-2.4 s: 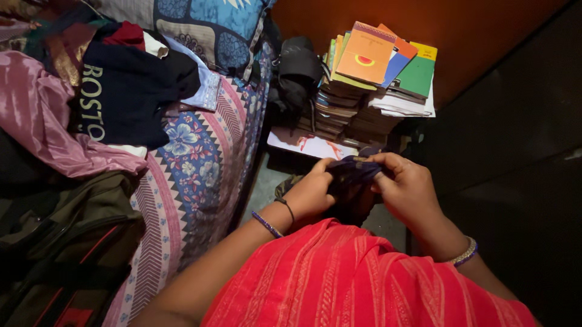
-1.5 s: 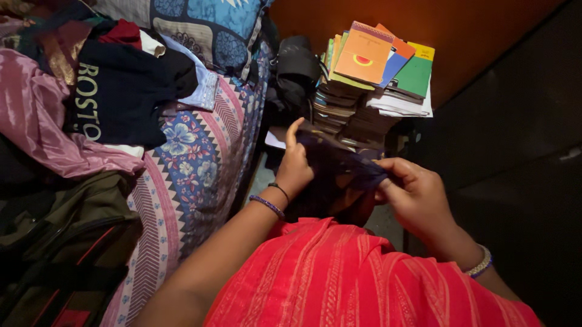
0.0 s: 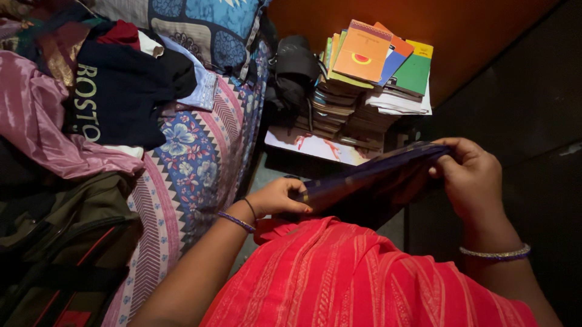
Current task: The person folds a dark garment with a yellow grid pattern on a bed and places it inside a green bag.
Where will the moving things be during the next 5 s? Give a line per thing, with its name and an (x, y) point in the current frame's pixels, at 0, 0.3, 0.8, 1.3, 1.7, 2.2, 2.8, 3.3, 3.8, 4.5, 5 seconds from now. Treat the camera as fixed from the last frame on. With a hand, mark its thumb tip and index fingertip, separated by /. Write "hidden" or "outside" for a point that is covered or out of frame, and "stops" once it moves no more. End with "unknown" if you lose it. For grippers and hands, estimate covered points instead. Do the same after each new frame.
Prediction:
left hand: (309, 212)/(304, 203) (300, 195)/(304, 186) (288, 174)/(289, 164) (303, 191)/(305, 182) (303, 197)/(303, 189) (288, 174)/(291, 163) (306, 189)/(318, 179) (304, 188)/(312, 181) (297, 187)/(305, 181) (277, 188)/(281, 181) (286, 202)/(293, 179)
right hand: (439, 154)/(432, 145) (440, 153)/(433, 146) (429, 157)/(423, 148) (441, 155)/(435, 145) (439, 154)/(432, 146) (430, 162)/(423, 150) (419, 165)/(413, 154) (420, 166)/(414, 157) (420, 169)/(414, 159) (440, 157)/(436, 147) (452, 142)/(449, 133)

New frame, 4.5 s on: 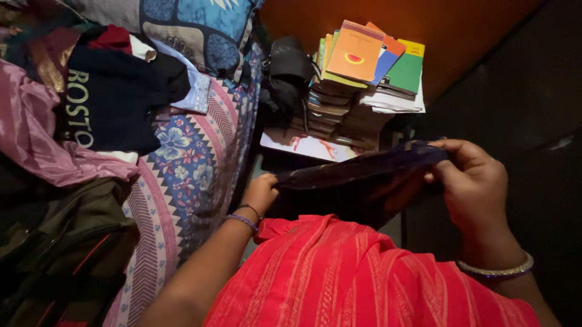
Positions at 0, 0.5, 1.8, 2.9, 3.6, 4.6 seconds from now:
dark garment with yellow grid pattern: (356, 186) (367, 185) (362, 181) (356, 181) (372, 177) (368, 176)
left hand: (273, 190)/(277, 183) (283, 204)/(289, 181) (292, 194)/(297, 183) (282, 182)/(287, 171) (341, 191)/(343, 169) (315, 185)/(323, 173)
right hand: (434, 157)/(430, 147) (446, 142)/(443, 133) (441, 144)/(438, 134) (440, 140)/(436, 130) (428, 141)/(425, 131) (426, 137)/(422, 128)

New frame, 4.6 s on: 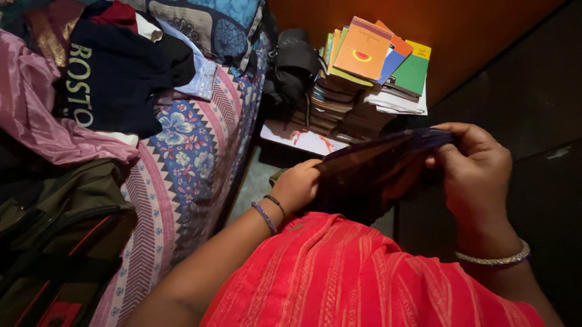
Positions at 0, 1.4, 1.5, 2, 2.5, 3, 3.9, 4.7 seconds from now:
dark garment with yellow grid pattern: (375, 174) (355, 174) (355, 172) (357, 172) (362, 174) (365, 174) (349, 177) (384, 179)
left hand: (319, 181)/(328, 169) (300, 165)/(293, 160) (293, 161)/(288, 155) (287, 172)/(292, 168) (332, 215)/(319, 188) (315, 184)/(310, 182) (283, 165)/(278, 146) (271, 199)/(263, 181)
right hand: (437, 138)/(434, 129) (437, 137)/(434, 128) (438, 137)/(434, 127) (435, 138)/(432, 127) (425, 138)/(422, 127) (431, 137)/(428, 128) (432, 150)/(427, 139) (519, 147)/(520, 135)

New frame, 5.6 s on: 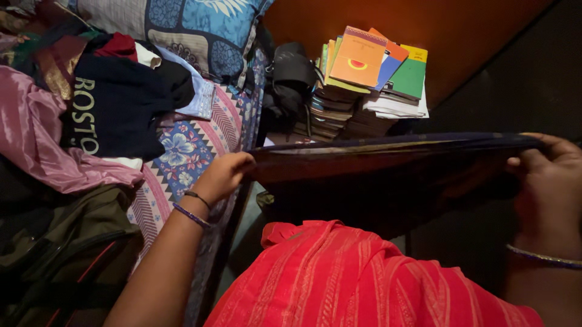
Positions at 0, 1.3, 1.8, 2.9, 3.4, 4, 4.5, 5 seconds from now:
dark garment with yellow grid pattern: (377, 180) (356, 203) (352, 203) (356, 185) (339, 182) (334, 191) (299, 196) (305, 195)
left hand: (247, 168)/(251, 163) (364, 183)/(365, 180) (351, 182)/(353, 179) (281, 165)/(273, 155) (269, 156)/(257, 147) (248, 170)/(257, 160) (221, 185)/(222, 183) (256, 197)/(257, 193)
right hand: (524, 149)/(524, 134) (365, 193)/(365, 154) (373, 185)/(364, 178) (431, 173)/(426, 160) (427, 172)/(418, 158) (418, 175)/(410, 169) (365, 145)/(371, 132) (354, 147)/(353, 142)

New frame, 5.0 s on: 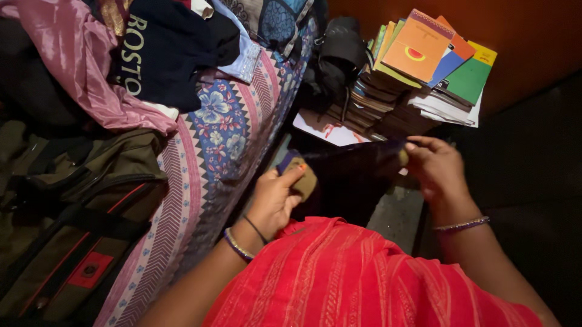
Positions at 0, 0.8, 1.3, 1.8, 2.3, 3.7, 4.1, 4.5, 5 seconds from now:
dark garment with yellow grid pattern: (347, 180) (357, 181) (346, 178) (348, 181) (356, 193) (414, 182) (397, 165) (404, 141) (398, 169)
left hand: (301, 169)/(301, 166) (345, 178)/(347, 179) (358, 181)/(361, 184) (363, 184)/(364, 188) (356, 188)/(342, 166) (225, 125)/(222, 122) (208, 43)/(208, 41) outside (165, 79)/(173, 71)
right hand: (409, 145)/(409, 139) (390, 168)/(387, 169) (381, 188)/(373, 181) (371, 197)/(373, 182) (387, 200)/(383, 184) unknown

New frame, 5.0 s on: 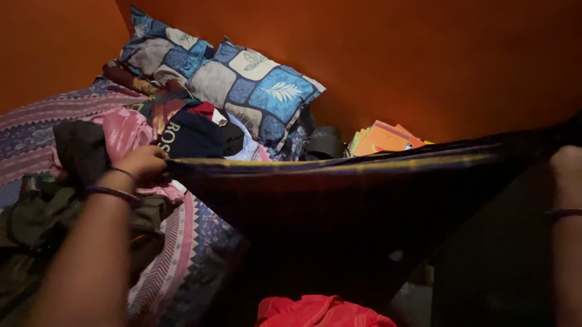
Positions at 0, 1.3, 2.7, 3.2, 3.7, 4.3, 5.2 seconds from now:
dark garment with yellow grid pattern: (336, 218) (330, 222) (321, 221) (327, 220) (331, 220) (322, 226) (344, 223)
left hand: (167, 168)/(174, 163) (175, 165)/(181, 159) (146, 173)/(147, 165) (229, 152)/(230, 160) (332, 176)/(333, 190) (332, 188)/(336, 186) (300, 222)/(303, 209)
right hand: (549, 137)/(557, 127) (542, 192)/(548, 185) (534, 189)/(540, 185) (456, 173)/(458, 169) (343, 180)/(342, 174) (357, 199)/(348, 185) (418, 196)/(408, 178)

